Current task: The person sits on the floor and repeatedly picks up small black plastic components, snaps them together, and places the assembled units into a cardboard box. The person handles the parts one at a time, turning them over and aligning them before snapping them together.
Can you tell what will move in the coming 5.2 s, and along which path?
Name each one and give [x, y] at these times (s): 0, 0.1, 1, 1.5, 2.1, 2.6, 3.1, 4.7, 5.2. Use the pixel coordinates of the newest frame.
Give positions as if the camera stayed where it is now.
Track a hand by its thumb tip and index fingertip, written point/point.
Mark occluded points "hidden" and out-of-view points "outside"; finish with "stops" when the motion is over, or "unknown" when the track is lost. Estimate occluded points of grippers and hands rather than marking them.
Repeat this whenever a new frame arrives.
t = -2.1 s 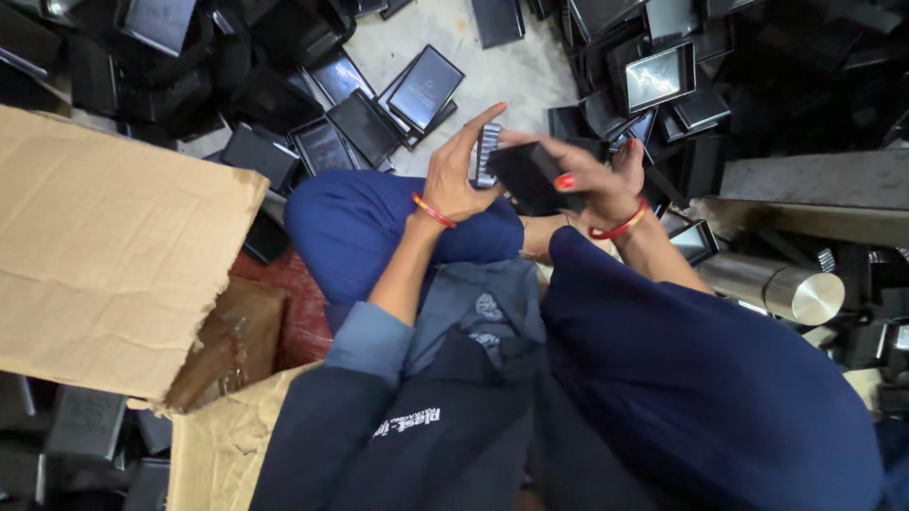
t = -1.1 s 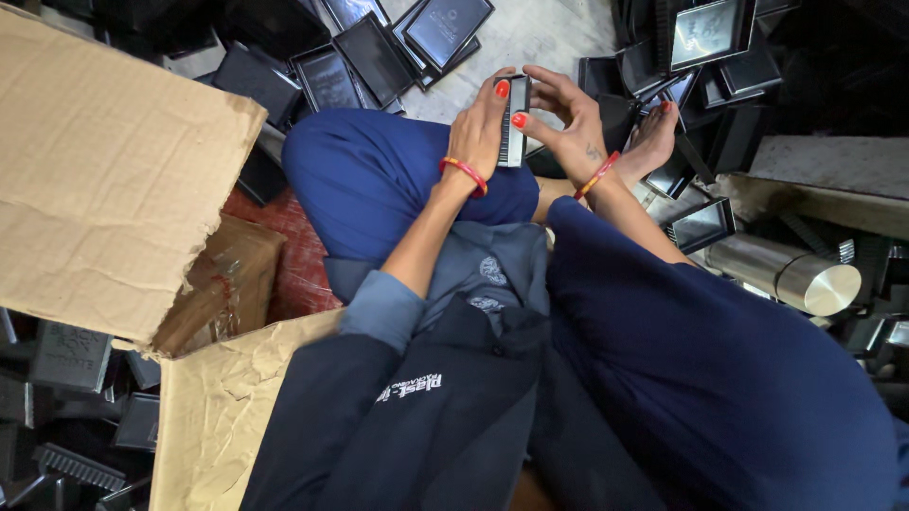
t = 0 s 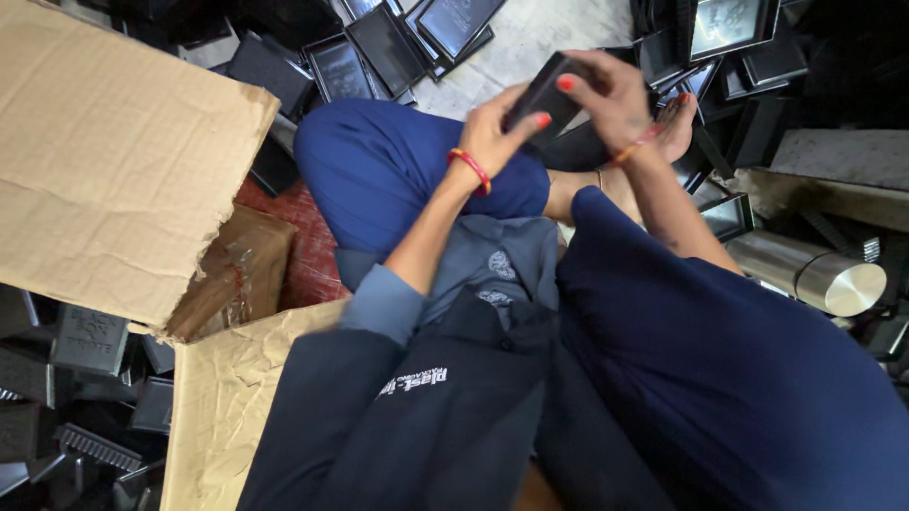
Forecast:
black ribbed plastic case base: [541, 102] [545, 104] [450, 22] [450, 22] [450, 22] [450, 22] [450, 22] hidden hidden
black plastic case lid: [545, 98] [548, 98] [449, 16] [449, 16] [449, 16] [449, 16] [449, 16] hidden hidden
black ribbed plastic case base: hidden hidden hidden hidden [600, 27] [530, 120] [533, 111] [453, 24] [453, 24]
black plastic case lid: hidden hidden hidden hidden hidden [580, 84] [572, 103] [454, 19] [454, 19]
left hand: [542, 118]/[539, 86] [539, 106]/[529, 75] outside outside [512, 40]/[507, 3] [512, 91]/[546, 83] [507, 80]/[536, 58] [441, 7]/outside [535, 97]/[541, 58]
right hand: [559, 86]/[566, 57] [567, 82]/[573, 60] outside unknown

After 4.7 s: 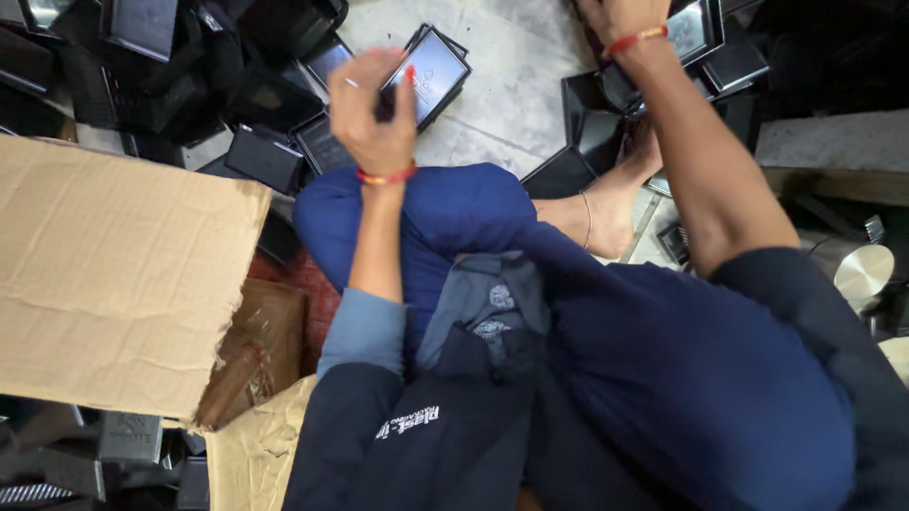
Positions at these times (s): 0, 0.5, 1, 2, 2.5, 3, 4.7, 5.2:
black ribbed plastic case base: hidden [531, 133] [505, 129] [523, 133] [546, 119] [403, 84] hidden hidden
black plastic case lid: hidden hidden hidden [536, 132] [554, 121] [401, 79] hidden hidden
closed black plastic case: [438, 61] [438, 61] [438, 61] hidden hidden [427, 104] hidden hidden
left hand: [409, 74]/[398, 55] [512, 133]/[512, 95] [478, 126]/[521, 115] [507, 132]/[514, 104] [536, 150]/[526, 118] [404, 66]/[359, 55] unknown

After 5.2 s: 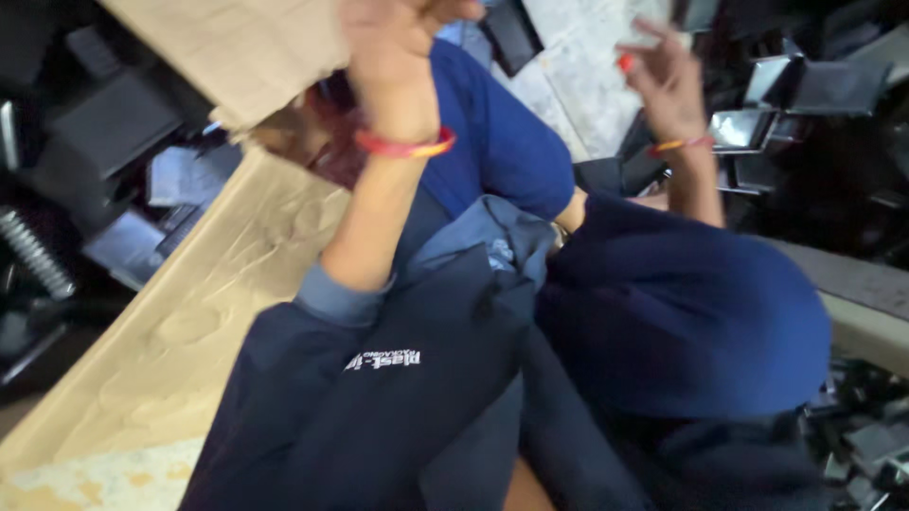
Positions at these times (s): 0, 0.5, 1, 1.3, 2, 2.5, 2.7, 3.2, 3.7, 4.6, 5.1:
black plastic case lid: hidden [530, 44] [668, 96] [649, 101] [668, 106] [650, 106] [625, 109] [612, 107] [592, 77] outside outside
black ribbed plastic case base: hidden hidden hidden hidden [502, 36] [576, 112] [565, 122] [577, 118] [565, 88] [516, 7] [516, 7]
black ribbed plastic case base: hidden hidden hidden hidden hidden hidden hidden hidden hidden [541, 106] [559, 132]
left hand: [404, 1]/outside [499, 70]/[524, 22] [541, 56]/[550, 41] [470, 60]/[471, 59] [490, 36]/[476, 18] [573, 96]/[580, 114] [559, 99]/[558, 102] [573, 143]/[575, 117] [556, 91]/[551, 71] [535, 48]/[571, 66] [573, 94]/[592, 96]
right hand: [625, 61]/[638, 22] [596, 133]/[599, 107] [673, 130]/[627, 103] [632, 135]/[617, 103] [636, 143]/[634, 104] [612, 136]/[624, 112] [585, 138]/[607, 107] [570, 138]/[592, 108] [632, 131]/[648, 124] [595, 173]/[605, 161] [554, 145]/[584, 136]

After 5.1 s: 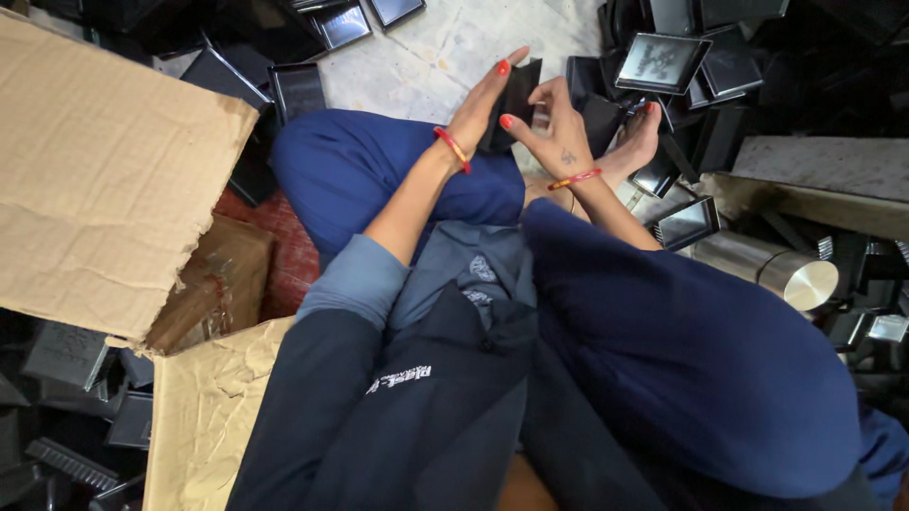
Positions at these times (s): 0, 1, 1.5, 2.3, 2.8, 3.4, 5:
black ribbed plastic case base: [507, 105] [539, 99] outside [456, 19] stops
black plastic case lid: [523, 102] [548, 96] outside [458, 15] stops
black ribbed plastic case base: hidden hidden hidden [565, 86] [561, 84] [531, 85] [533, 61]
black plastic case lid: hidden hidden hidden hidden hidden [558, 79] [538, 58]
left hand: [498, 66]/[525, 51] [536, 119]/[538, 69] outside [465, 24]/outside [524, 87]/[542, 76] [527, 87]/[533, 49] [513, 80]/[503, 40]
right hand: [506, 122]/[535, 97] [538, 100]/[556, 63] [555, 63]/[560, 41] [546, 128]/[561, 123] [548, 110]/[593, 35] [530, 101]/[573, 30] [541, 30]/[545, 18]

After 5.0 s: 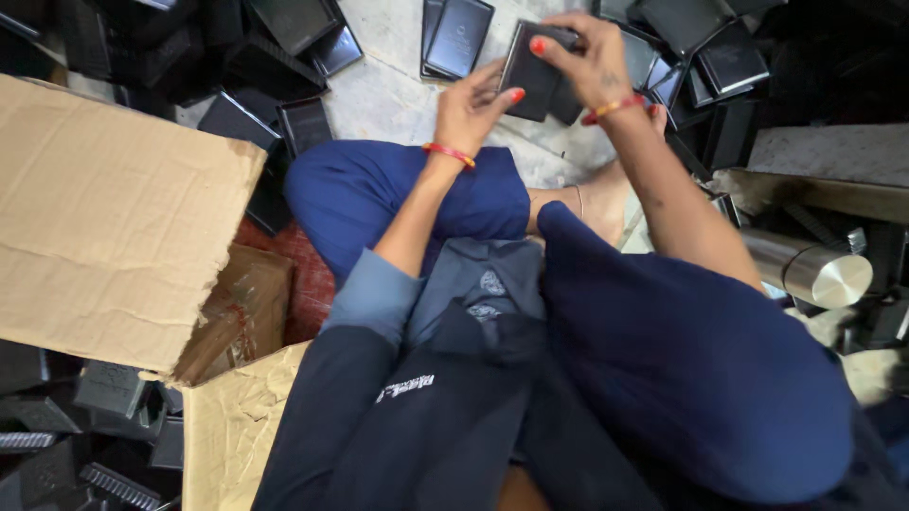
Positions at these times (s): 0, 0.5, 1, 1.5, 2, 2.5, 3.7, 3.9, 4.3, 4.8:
black ribbed plastic case base: [531, 72] [459, 37] [456, 37] [456, 37] [456, 37] [456, 37] [456, 37] hidden hidden hidden
black plastic case lid: [537, 70] [460, 32] [455, 33] [455, 33] [455, 33] [455, 33] [455, 33] hidden hidden hidden
black ribbed plastic case base: hidden hidden hidden hidden [505, 118] [506, 134] [490, 71] [448, 27] [447, 35] [447, 35]
black plastic case lid: hidden hidden hidden hidden [528, 111] [522, 131] [497, 67] [448, 23] [447, 31] [447, 31]
black ribbed plastic case base: hidden hidden hidden hidden hidden hidden hidden outside outside [539, 130]
black plastic case half: hidden hidden hidden hidden hidden hidden hidden hidden outside [578, 106]
left hand: [515, 91]/[503, 53] [444, 52]/[417, 22] [383, 5]/outside unknown
right hand: [539, 40]/[543, 27] outside outside [594, 43]/outside [516, 125]/[528, 54] [521, 116]/[519, 78] [499, 58]/[507, 31] outside [536, 8]/[547, 7] [589, 78]/[585, 110]

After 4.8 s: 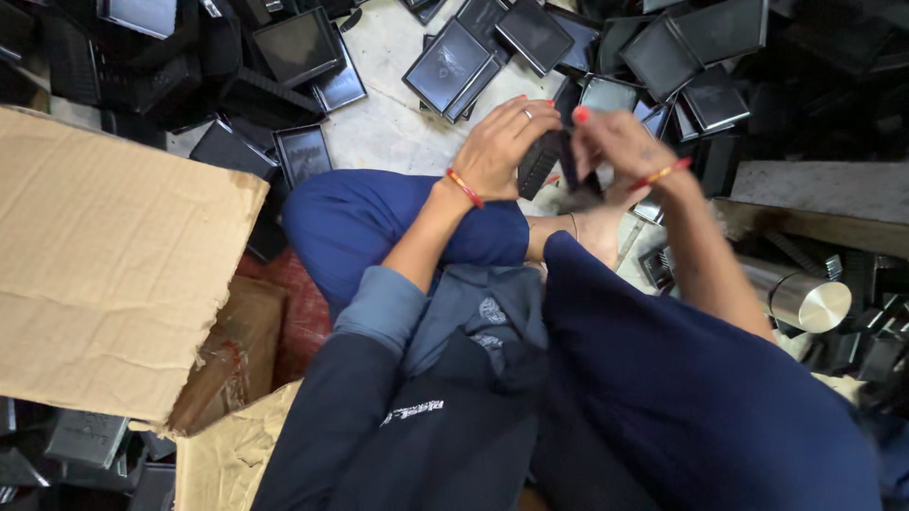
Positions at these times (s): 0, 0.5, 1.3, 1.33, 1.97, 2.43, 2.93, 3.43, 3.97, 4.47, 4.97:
black ribbed plastic case base: [538, 162] [491, 145] [508, 143] [508, 144] [514, 150] [518, 149] [535, 141] [446, 63] hidden hidden hidden
black plastic case lid: [535, 34] [524, 37] [524, 144] [524, 144] [530, 151] [529, 150] [540, 139] [449, 60] hidden hidden hidden
black plastic case half: [574, 139] [557, 190] [557, 190] [557, 190] [557, 190] [557, 190] [557, 190] [557, 190] hidden hidden hidden
stack of black plastic cases: hidden hidden hidden hidden hidden hidden hidden [453, 82] [474, 89] [261, 31] hidden
left hand: [553, 170]/[556, 115] [475, 126]/[512, 139] [495, 121]/[504, 126] [495, 121]/[504, 130] [499, 124]/[509, 151] [505, 133]/[508, 126] [532, 149]/[522, 135] [458, 49]/[403, 34] [468, 84]/[451, 62] [349, 101]/[258, 80] [362, 113]/[347, 94]
right hand: [583, 113]/[579, 142] [515, 64]/[539, 26] [515, 149]/[527, 95] [514, 149]/[527, 96] [527, 151]/[543, 112] [519, 148]/[539, 112] [542, 125]/[551, 100] [478, 41]/[516, 15] [490, 86]/[473, 75] [515, 86]/[482, 12] [539, 167]/[531, 128]

